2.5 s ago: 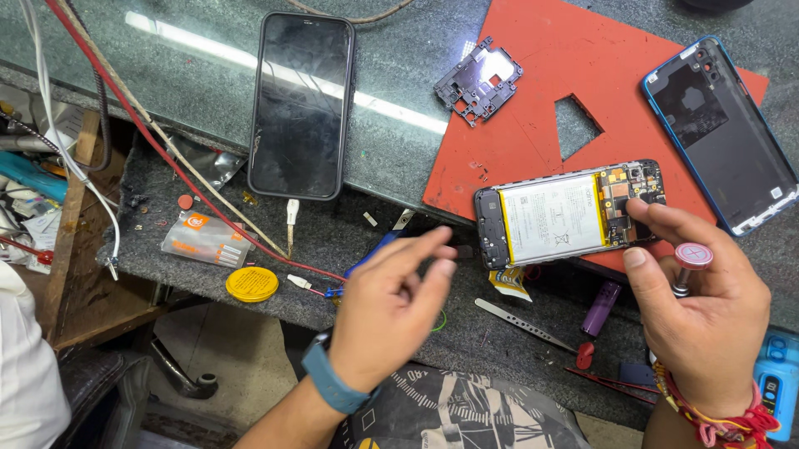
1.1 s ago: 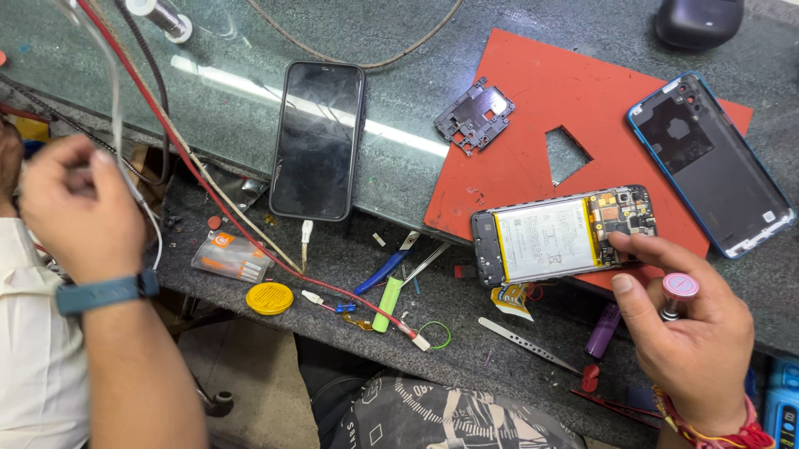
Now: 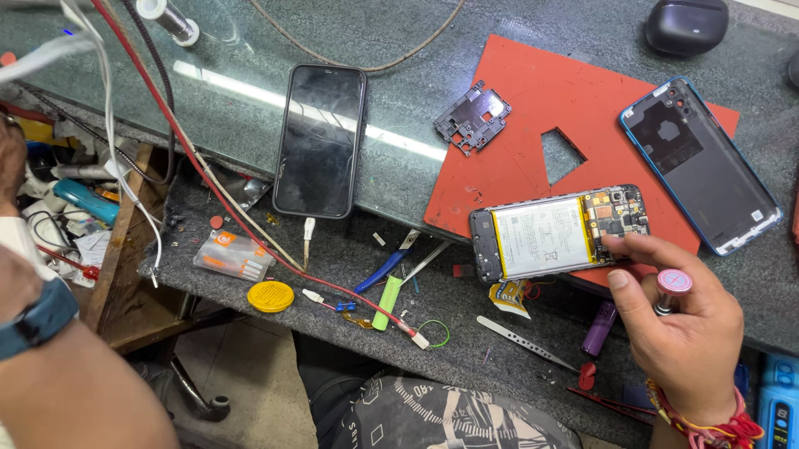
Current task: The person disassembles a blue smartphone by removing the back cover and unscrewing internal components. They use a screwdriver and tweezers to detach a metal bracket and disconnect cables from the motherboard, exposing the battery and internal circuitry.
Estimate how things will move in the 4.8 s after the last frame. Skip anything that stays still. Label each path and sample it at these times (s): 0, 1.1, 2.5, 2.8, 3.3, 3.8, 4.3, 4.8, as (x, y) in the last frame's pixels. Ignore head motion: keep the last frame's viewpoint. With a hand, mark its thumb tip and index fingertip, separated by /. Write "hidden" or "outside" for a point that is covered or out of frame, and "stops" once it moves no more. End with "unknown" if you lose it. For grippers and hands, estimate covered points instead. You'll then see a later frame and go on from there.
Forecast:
opened smartphone with exposed battery: (559, 234) (559, 234) (563, 238) (570, 251) (567, 255) (559, 249) stops
thick white charging cable: (50, 52) (173, 228) (280, 231) (284, 234) (293, 239) (283, 240) stops
screwdriver with pink cap: (670, 291) (674, 292) (678, 275) (673, 272) stops
left hand: outside/(18, 124) (262, 285)/(260, 279) (469, 286)/(470, 240) (501, 310)/(492, 244) (504, 326)/(497, 247) (459, 287)/(451, 256) (466, 293)/(468, 268) (467, 295)/(476, 265)
right hand: (615, 274)/(630, 240) (619, 275)/(635, 244) (621, 262)/(655, 217) (622, 262)/(642, 224) (622, 258)/(641, 223) (618, 261)/(643, 222) stops

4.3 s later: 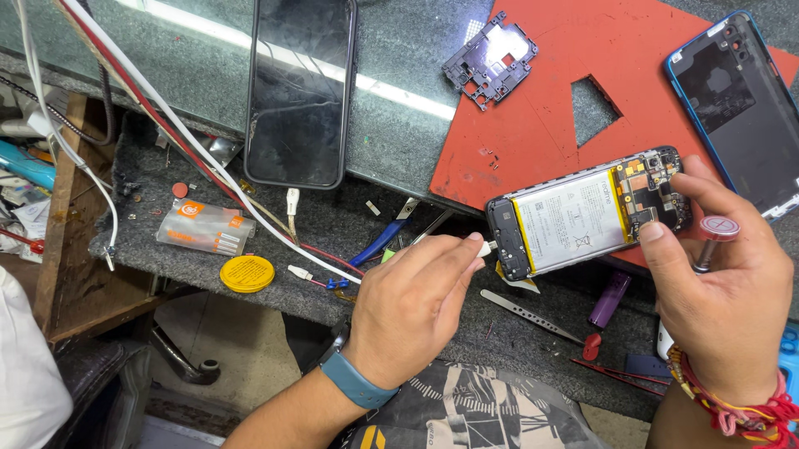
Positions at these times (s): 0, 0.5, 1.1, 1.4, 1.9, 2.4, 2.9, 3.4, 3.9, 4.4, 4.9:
opened smartphone with exposed battery: (587, 213) (588, 210) (590, 206) (598, 197) (587, 186) (583, 183) (580, 184) (575, 187) (577, 187) (575, 185) (582, 189)
thick white charging cable: (256, 213) (256, 207) (296, 228) stops
screwdriver with pink cap: (713, 241) (711, 240) (714, 279) (638, 288) (705, 282) (712, 280) (719, 281) (722, 285) (722, 290) (722, 286) (725, 279)
left hand: (476, 268)/(480, 239) (478, 269)/(488, 236) (545, 289)/(549, 229) (582, 278)/(603, 217) (592, 248)/(629, 197) (597, 239)/(620, 197) (589, 240)/(621, 198) (589, 246)/(614, 204) (597, 244)/(617, 207) (602, 242)/(614, 207) (586, 252)/(614, 215)
right hand: (650, 226)/(680, 183) (646, 232)/(673, 183) (658, 256)/(680, 213) (621, 270)/(627, 220) (647, 254)/(657, 222) (650, 256)/(658, 223) (650, 259)/(657, 226) (653, 263)/(657, 229) (649, 271)/(656, 234) (650, 268)/(655, 231) (657, 261)/(663, 225)

